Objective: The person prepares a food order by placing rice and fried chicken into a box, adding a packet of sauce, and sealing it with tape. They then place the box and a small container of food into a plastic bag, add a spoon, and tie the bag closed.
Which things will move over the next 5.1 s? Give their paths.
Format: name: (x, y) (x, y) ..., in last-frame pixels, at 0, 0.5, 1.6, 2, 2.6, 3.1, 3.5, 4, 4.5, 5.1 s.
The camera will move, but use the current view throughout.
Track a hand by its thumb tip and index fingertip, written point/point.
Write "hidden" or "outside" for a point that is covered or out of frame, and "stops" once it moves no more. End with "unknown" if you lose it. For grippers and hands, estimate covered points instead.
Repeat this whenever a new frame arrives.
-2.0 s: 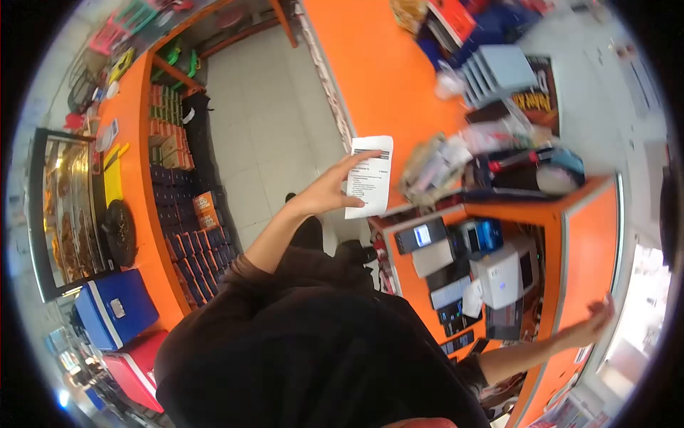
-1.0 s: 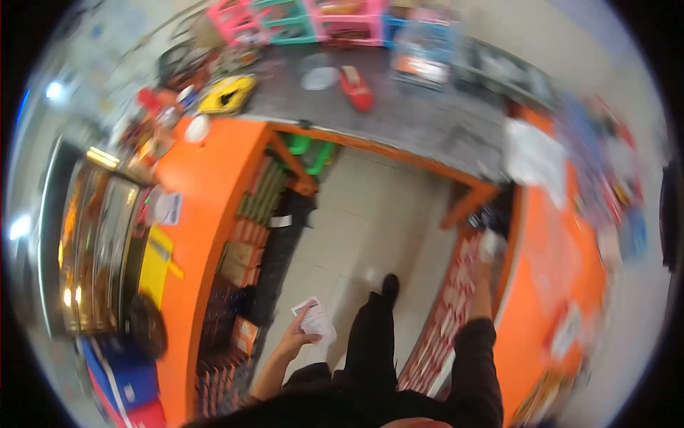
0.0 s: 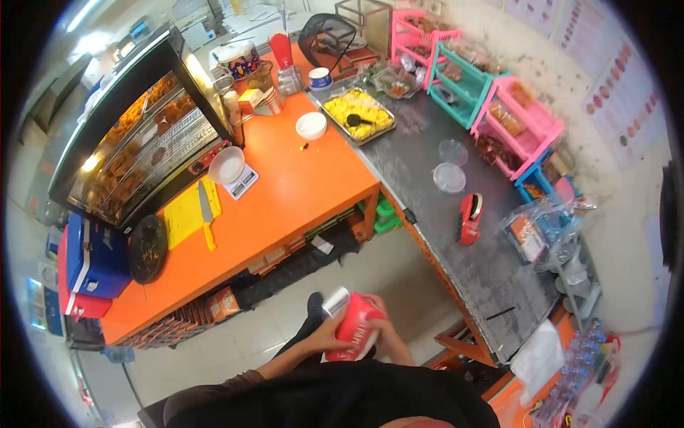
white paper order receipt: (336, 302) hidden (231, 244) (233, 164) (203, 148) (154, 203) (129, 241) (88, 216) (100, 221) (90, 218)
red and white meal box: (356, 327) (233, 235) (240, 194) stops
sliding glass warmer door: hidden (118, 185) (118, 185) (118, 185) (118, 185) (118, 185) (118, 185) (118, 185) (109, 190) (112, 163)
left hand: (352, 341)/(342, 298) (209, 249)/(222, 237) (234, 242)/(221, 240) (244, 161)/(237, 158) (223, 148)/(212, 143) (193, 246)/(193, 254) (135, 248)/(131, 235) (91, 230)/(88, 207) (98, 219)/(88, 210) (91, 222)/(83, 209)
right hand: (369, 322)/(369, 297) (256, 214)/(255, 204) (438, 94)/(444, 94) (424, 96)/(426, 91) (242, 136)/(239, 130) (149, 194)/(140, 198) (159, 141)/(162, 138) (190, 148)/(198, 143) (182, 202)/(197, 195) (102, 221)/(103, 215)

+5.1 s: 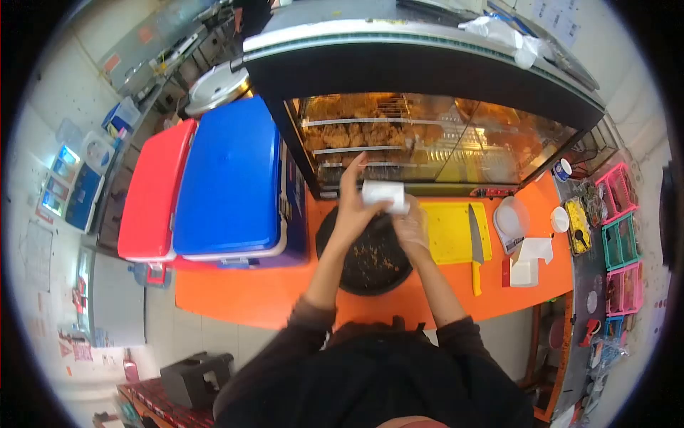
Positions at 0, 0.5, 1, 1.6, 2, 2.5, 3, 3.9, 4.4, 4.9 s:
white paper order receipt: (385, 196) (341, 297) (337, 278) (338, 286) (338, 285) (336, 282) (331, 278) (339, 276) (340, 278) (346, 279)
left hand: (388, 206)/(361, 161) (333, 300)/(331, 266) (331, 282)/(332, 251) (330, 286)/(334, 260) (331, 282)/(336, 259) (327, 278)/(333, 258) (326, 275)/(331, 258) (336, 272)/(340, 255) (337, 274)/(341, 257) (342, 276)/(346, 256)
right hand: (395, 209)/(394, 196) (319, 128)/(325, 117) (330, 120)/(338, 110) (337, 120)/(344, 110) (330, 112)/(338, 102) (334, 112)/(341, 101) (337, 112)/(343, 101) (339, 135)/(332, 122) (332, 147)/(307, 141) (328, 160)/(309, 159)

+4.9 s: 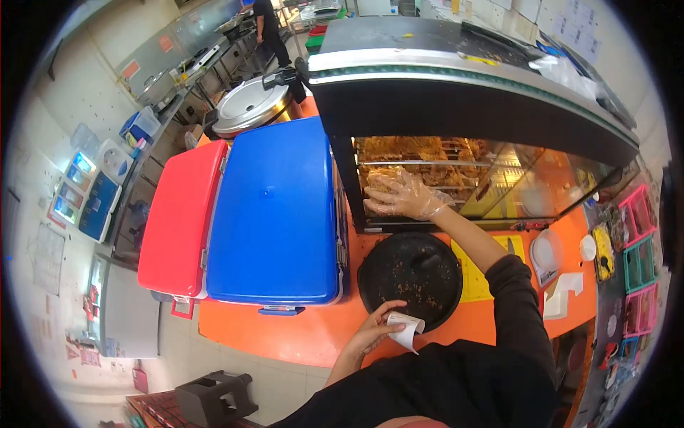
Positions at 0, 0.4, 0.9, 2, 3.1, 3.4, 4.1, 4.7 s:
white paper order receipt: (405, 330) (404, 338) (552, 305) outside (138, 249) (121, 233) (112, 233) (111, 230)
fried chicken piece: hidden (479, 278) (558, 293) (569, 298) stops
wrapped white rice ball: hidden hidden hidden hidden hidden hidden (181, 250) (191, 367)
left hand: (402, 328)/(405, 305) (399, 339)/(403, 324) (546, 336)/(558, 289) outside/(392, 423) (147, 249)/(150, 250) (125, 239)/(132, 239) (97, 219)/(109, 213) (117, 232)/(125, 233)
right hand: (390, 204)/(370, 203) (500, 281)/(496, 266) (556, 299)/(558, 287) (539, 343)/(527, 320) (259, 398)/(261, 393) (175, 368)/(177, 358) (172, 268)/(186, 249) (190, 378)/(190, 348)

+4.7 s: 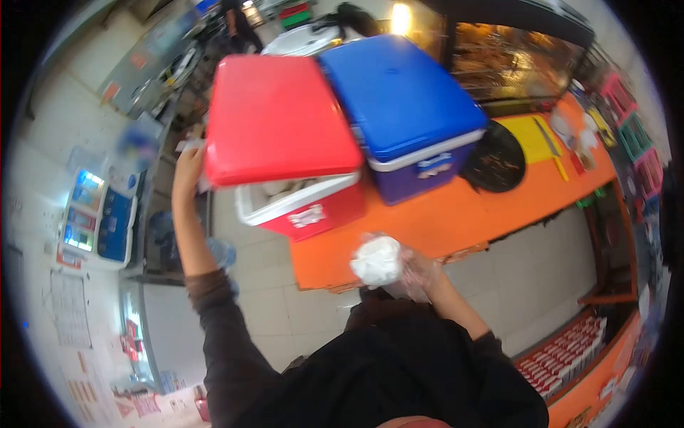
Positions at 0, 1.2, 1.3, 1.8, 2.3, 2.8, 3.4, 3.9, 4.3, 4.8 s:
white paper order receipt: (192, 148) (585, 126) (590, 127) (583, 88) (565, 84) (542, 85) (517, 89) (509, 89) (544, 131) (558, 153)
red and white meal box: (582, 153) (582, 153) (582, 153) (592, 155) (591, 164) stops
red cooler lid: (278, 118) (312, 113) stops
wrapped white rice ball: (377, 261) (590, 156) (581, 157) (589, 159) stops
sliding glass warmer door: (524, 72) (524, 72) (524, 72) (532, 75) (521, 73) (500, 60) (487, 64) stops
left hand: (207, 143)/(213, 150) (588, 123)/(582, 126) (593, 127)/(588, 129) (584, 86)/(581, 92) (565, 80)/(563, 84) (543, 83)/(542, 87) (515, 82)/(516, 90) (507, 81)/(509, 90) (543, 127)/(545, 139) (553, 149)/(558, 156)
right hand: (405, 253)/(373, 229) (594, 157)/(597, 149) (586, 157)/(588, 150) (592, 151)/(595, 147) (581, 143)/(577, 133) (577, 148)/(573, 137) (582, 78)/(580, 68) (529, 39)/(518, 28) (531, 34)/(522, 23) (545, 38)/(541, 32)

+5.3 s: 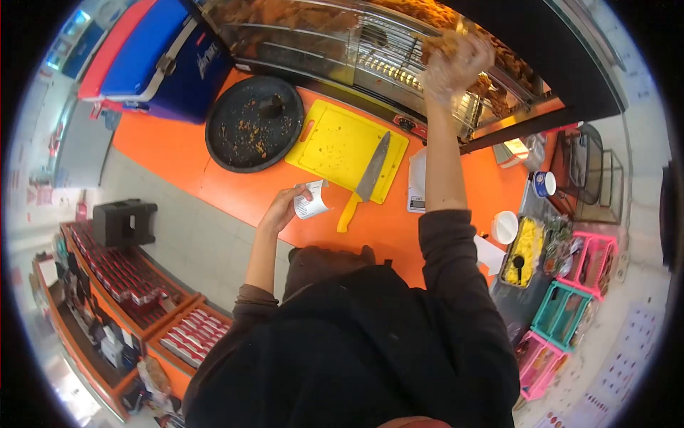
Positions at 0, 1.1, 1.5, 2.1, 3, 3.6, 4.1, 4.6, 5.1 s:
white paper order receipt: (311, 200) (309, 203) (298, 213) (297, 180) (470, 191) hidden hidden (375, 207) hidden
clear plastic bowl: (419, 171) (419, 171) (419, 171) (419, 171) (419, 171) (419, 171) (429, 168) (413, 177) (444, 187)
crispy fried chicken bits: (440, 46) (437, 180) (437, 180) (437, 180) (437, 180) (435, 178) (434, 177) (398, 181) (373, 190)
small green and orange patterned carton: hidden hidden hidden hidden (509, 137) (456, 239) (342, 187) (372, 172) (364, 178)
left hand: (299, 184)/(306, 199) (295, 189)/(301, 201) (285, 200)/(292, 211) (302, 186)/(306, 170) (473, 212)/(470, 180) (455, 199)/(459, 222) (328, 185)/(340, 187) (362, 176)/(377, 180) (346, 178)/(359, 181)
right hand: (442, 48)/(451, 35) (435, 54)/(429, 34) (424, 22)/(425, 2) (522, 173)/(522, 177) (514, 152)/(515, 142) (507, 200)/(499, 192) (435, 187)/(437, 186) (425, 211)/(447, 198) (438, 202)/(446, 199)

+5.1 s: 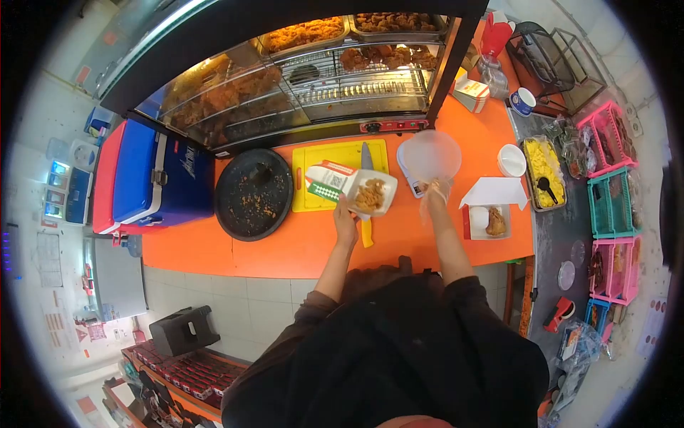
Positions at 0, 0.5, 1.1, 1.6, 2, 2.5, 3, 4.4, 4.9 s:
white paper order receipt: hidden hidden (418, 195) (552, 197) (588, 178) (584, 146) (585, 148) (560, 199) (544, 216)
crispy fried chicken bits: (370, 195) (399, 223) (449, 226) stops
small green and orange patterned carton: (358, 189) (394, 211) (450, 209) stops
clear packet of green garnish: hidden hidden hidden hidden hidden hidden (577, 152) (562, 188) (542, 203)
dark red sauce packet: hidden hidden hidden hidden hidden hidden hidden (592, 267) (560, 207)
left hand: (339, 196)/(353, 193) (374, 207)/(382, 209) (422, 222)/(415, 176) (553, 234)/(555, 179) (591, 210)/(589, 164) (593, 174)/(580, 137) (592, 175)/(581, 138) (565, 192)/(558, 194) (541, 206)/(539, 208)
right hand: (432, 174)/(438, 167) (414, 216)/(410, 218) (478, 243)/(475, 249) (557, 192)/(561, 188) (553, 190)/(551, 187) (579, 161)/(583, 156) (573, 156)/(579, 155) (592, 269)/(592, 264) (566, 211)/(562, 200)

